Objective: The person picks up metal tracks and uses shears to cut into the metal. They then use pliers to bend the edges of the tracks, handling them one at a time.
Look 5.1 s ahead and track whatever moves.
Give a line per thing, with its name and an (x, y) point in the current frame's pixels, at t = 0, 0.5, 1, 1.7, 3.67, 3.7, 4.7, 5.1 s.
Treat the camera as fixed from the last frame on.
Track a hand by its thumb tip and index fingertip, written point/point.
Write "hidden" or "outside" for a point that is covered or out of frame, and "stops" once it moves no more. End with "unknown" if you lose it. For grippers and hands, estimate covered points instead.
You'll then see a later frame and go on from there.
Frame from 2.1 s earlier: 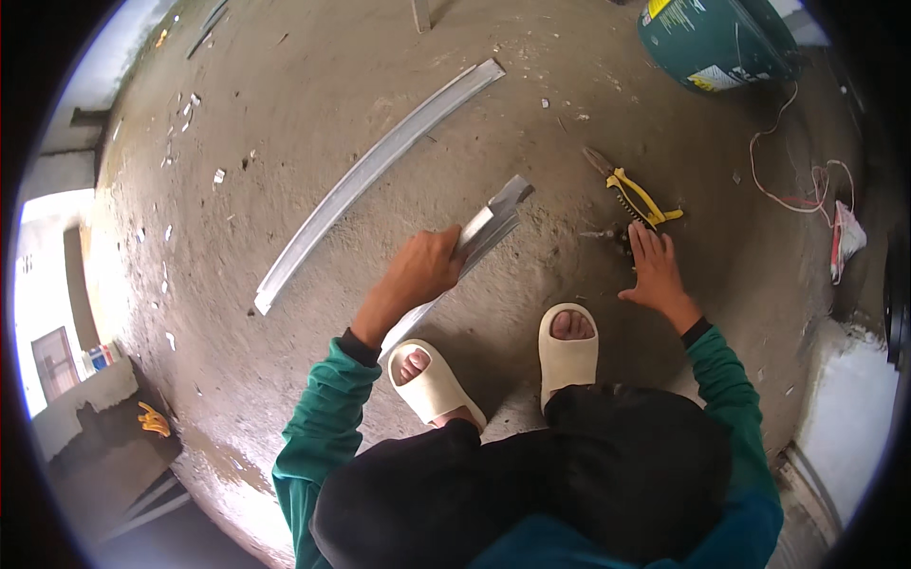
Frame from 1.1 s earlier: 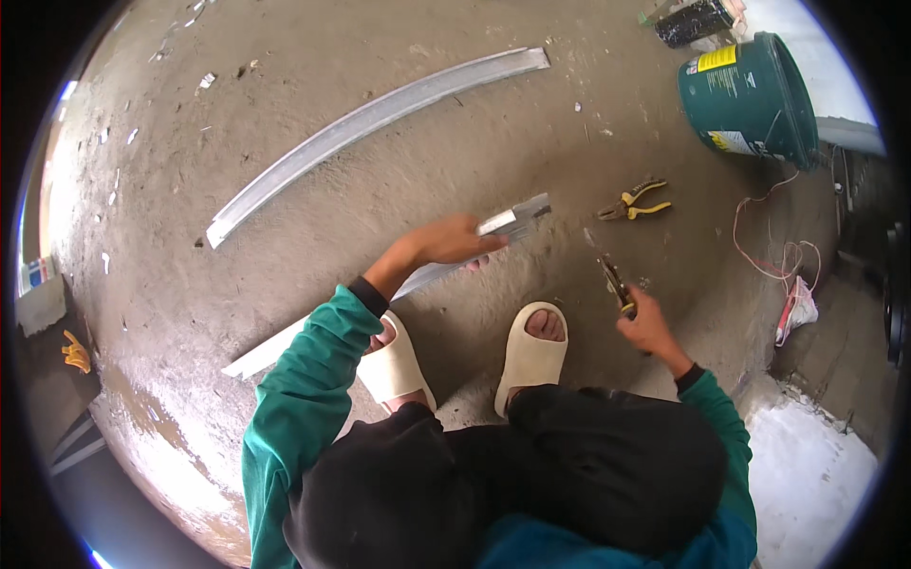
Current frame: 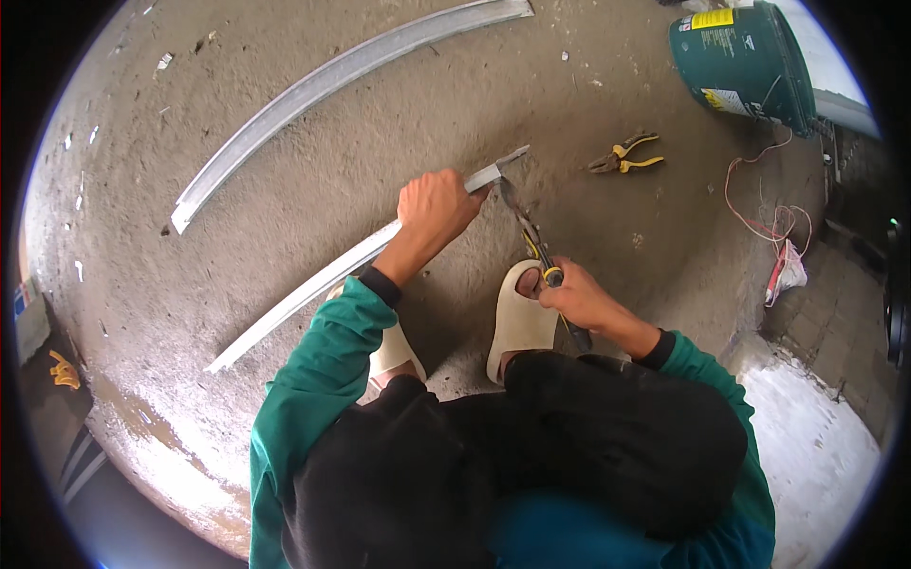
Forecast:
silver metal track: (359, 255) (358, 251) (360, 252) (352, 253) (356, 250) (355, 250) (369, 261) (368, 271)
yellow and black metal shears: (538, 250) (533, 247) (529, 244) (521, 234) (493, 223) (493, 222) (499, 215) (507, 216)
left hand: (490, 185)/(450, 194) (489, 180)/(450, 188) (490, 181)/(451, 188) (471, 183)/(446, 177) (427, 179)/(411, 170) (428, 179)/(411, 169) (430, 178)/(412, 168) (437, 181)/(417, 171)
right hand: (542, 292)/(545, 275) (534, 290)/(536, 274) (531, 287)/(536, 268) (522, 265)/(526, 246) (500, 261)/(507, 259) (500, 261)/(506, 259) (516, 259)/(513, 241) (526, 266)/(521, 243)

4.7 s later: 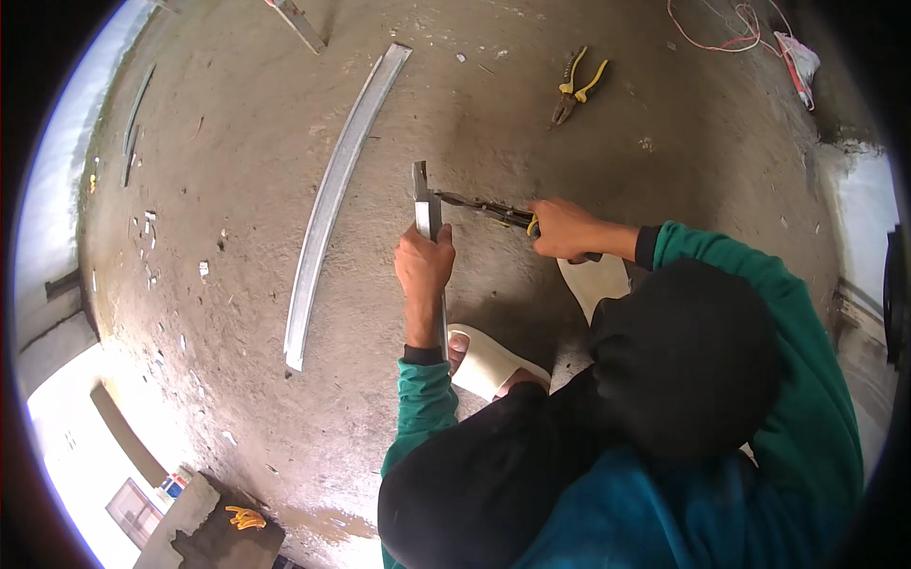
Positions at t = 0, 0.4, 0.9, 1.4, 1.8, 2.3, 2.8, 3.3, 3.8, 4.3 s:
silver metal track: (443, 313) (445, 320) (449, 324) (445, 317) (452, 317) (453, 322) (445, 319) (436, 316) (430, 312) (398, 320)
yellow and black metal shears: (510, 216) (514, 214) (521, 213) (523, 216) (527, 215) (530, 212) (534, 212) (534, 215) (556, 220) (616, 204)
left hand: (444, 226)/(428, 227) (449, 225)/(432, 228) (453, 226)/(437, 230) (457, 228)/(443, 233) (463, 229)/(448, 234) (461, 229)/(444, 238) (461, 232)/(454, 241) (463, 247)/(461, 249) (458, 253)/(453, 253) (463, 308)/(457, 302)
right hand: (550, 238)/(542, 225) (561, 239)/(549, 222) (562, 234)/(550, 214) (562, 239)/(554, 218) (561, 239)/(555, 218) (566, 230)/(557, 211) (563, 228)/(560, 211) (558, 234)/(554, 208) (597, 240)/(571, 212) (655, 214)/(614, 189)

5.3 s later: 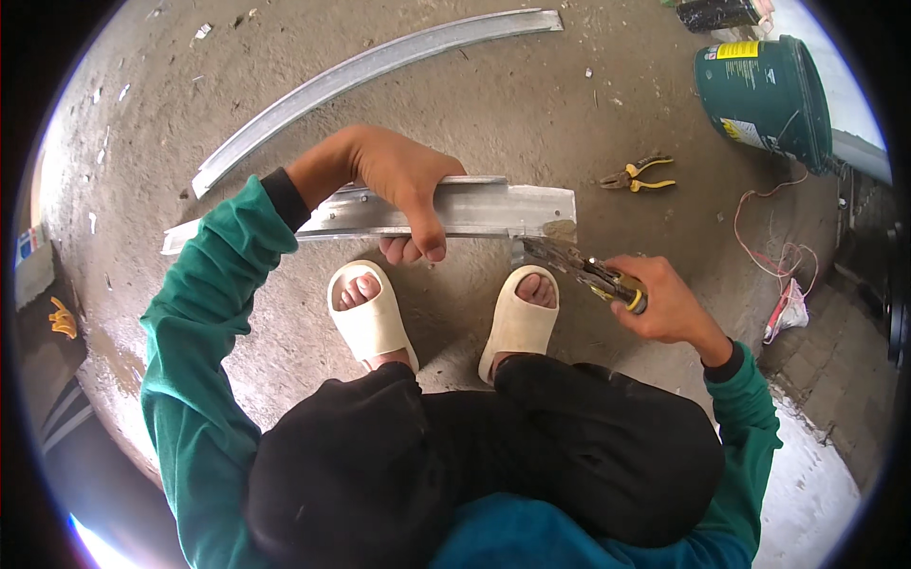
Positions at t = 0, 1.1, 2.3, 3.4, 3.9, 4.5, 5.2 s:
silver metal track: (359, 212) (366, 210) (367, 208) (329, 160) (348, 134) (349, 149) (338, 173)
yellow and black metal shears: (588, 272) (589, 269) (586, 267) (580, 229) stops
yellow-handled pliers: (635, 176) (635, 176) (635, 176) (635, 184) (549, 230) (533, 222) (504, 218)
left hand: (434, 255)/(425, 246) (443, 248)/(445, 232) (451, 239)/(463, 224) (433, 162)/(437, 122) (400, 167)/(407, 108) (403, 177)/(393, 134) (367, 200)/(377, 161)
right hand: (619, 307)/(608, 268) (609, 299)/(608, 273) (605, 304)/(599, 279) (649, 204)/(649, 167) (546, 278)/(539, 241) (541, 270)/(531, 228) (489, 288)/(480, 276)

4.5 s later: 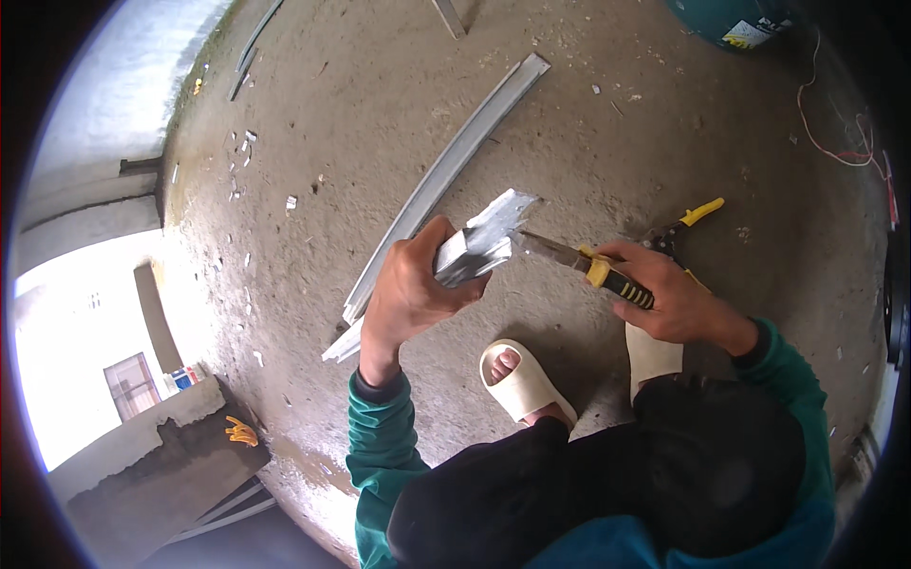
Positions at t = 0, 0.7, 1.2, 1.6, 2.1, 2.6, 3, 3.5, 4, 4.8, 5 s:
silver metal track: (444, 265) (450, 283) (449, 244) (429, 283) (477, 275) (552, 194) (673, 92) (668, 68) (646, 104) stops
silver metal track: (434, 181) (434, 181) (434, 181) (434, 181) (434, 181) (434, 181) (447, 181) (464, 206) (450, 301) (460, 291) (470, 288)
yellow-handled pliers: (595, 266) (584, 268) (674, 240) (718, 180) stops
left hand: (481, 277)/(456, 252) (466, 301)/(459, 271) (460, 252)/(448, 218) (510, 250)/(505, 211) (583, 245)/(549, 182) (480, 287)/(470, 279) (411, 217)/(390, 205) (458, 223)/(444, 191) (478, 283)/(463, 268) (551, 241)/(543, 235) (563, 247)/(557, 240)
right hand: (621, 302)/(598, 271) (592, 331)/(584, 323) (664, 254)/(652, 242) (715, 198)/(723, 184) (579, 221)/(567, 203) (721, 155)/(700, 123) (814, 205)/(812, 170) (783, 177)/(787, 156) (694, 237)/(690, 207) (709, 265)/(697, 193) (716, 269)/(706, 195)

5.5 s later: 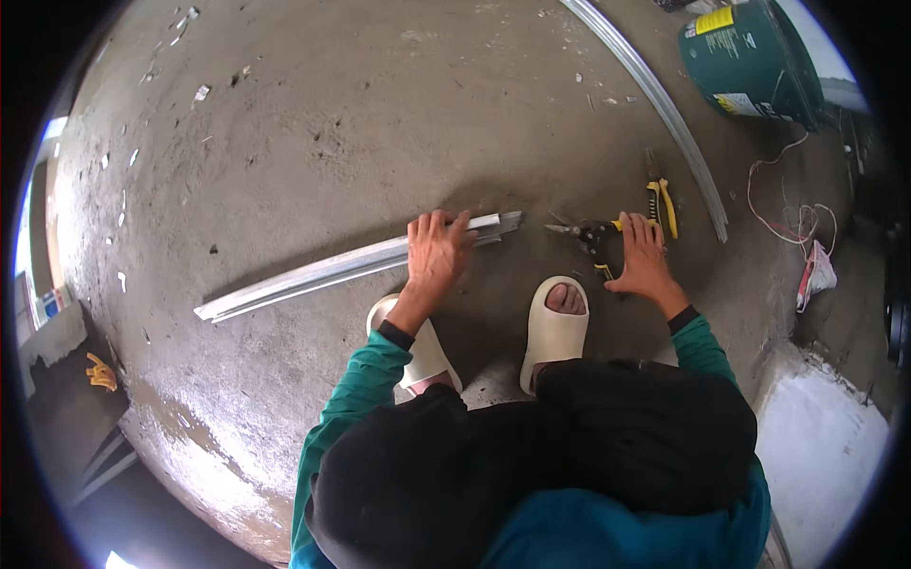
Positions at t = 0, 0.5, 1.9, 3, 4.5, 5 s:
silver metal track: (359, 260) (350, 259) (347, 237) (349, 240) (353, 241) (356, 244)
yellow and black metal shears: (596, 235) (602, 255) (519, 254) stops
left hand: (470, 231)/(466, 211) (471, 223)/(458, 204) (477, 184)/(468, 170) (479, 189)/(465, 178) stops
right hand: (612, 280)/(625, 211) (616, 296)/(609, 253) (525, 306)/(533, 257) (513, 307)/(527, 263) (511, 282)/(529, 280) (512, 290)/(521, 283)

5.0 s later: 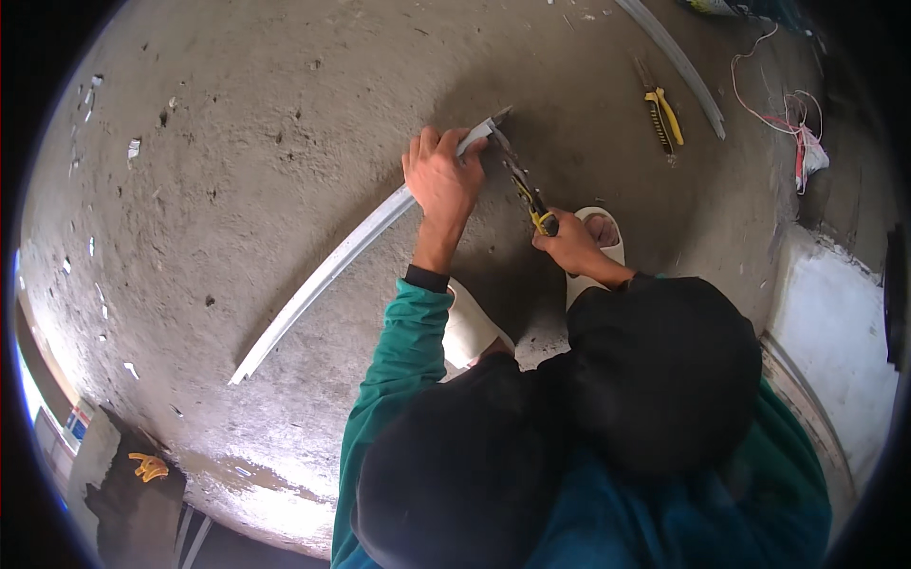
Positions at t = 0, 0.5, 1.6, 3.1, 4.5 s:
silver metal track: (359, 236) (355, 230) (356, 230) (339, 218) (349, 222)
yellow and black metal shears: (531, 198) (530, 187) (520, 178) (555, 174) (567, 142)
left hand: (478, 140)/(464, 133) (467, 130)/(453, 123) (456, 133)/(443, 127) (414, 119)/(405, 98) (582, 182)/(549, 125)
right hand: (535, 234)/(540, 224) (541, 228)/(547, 217) (522, 212)/(539, 207) (565, 206)/(570, 206) (552, 199)/(544, 190)

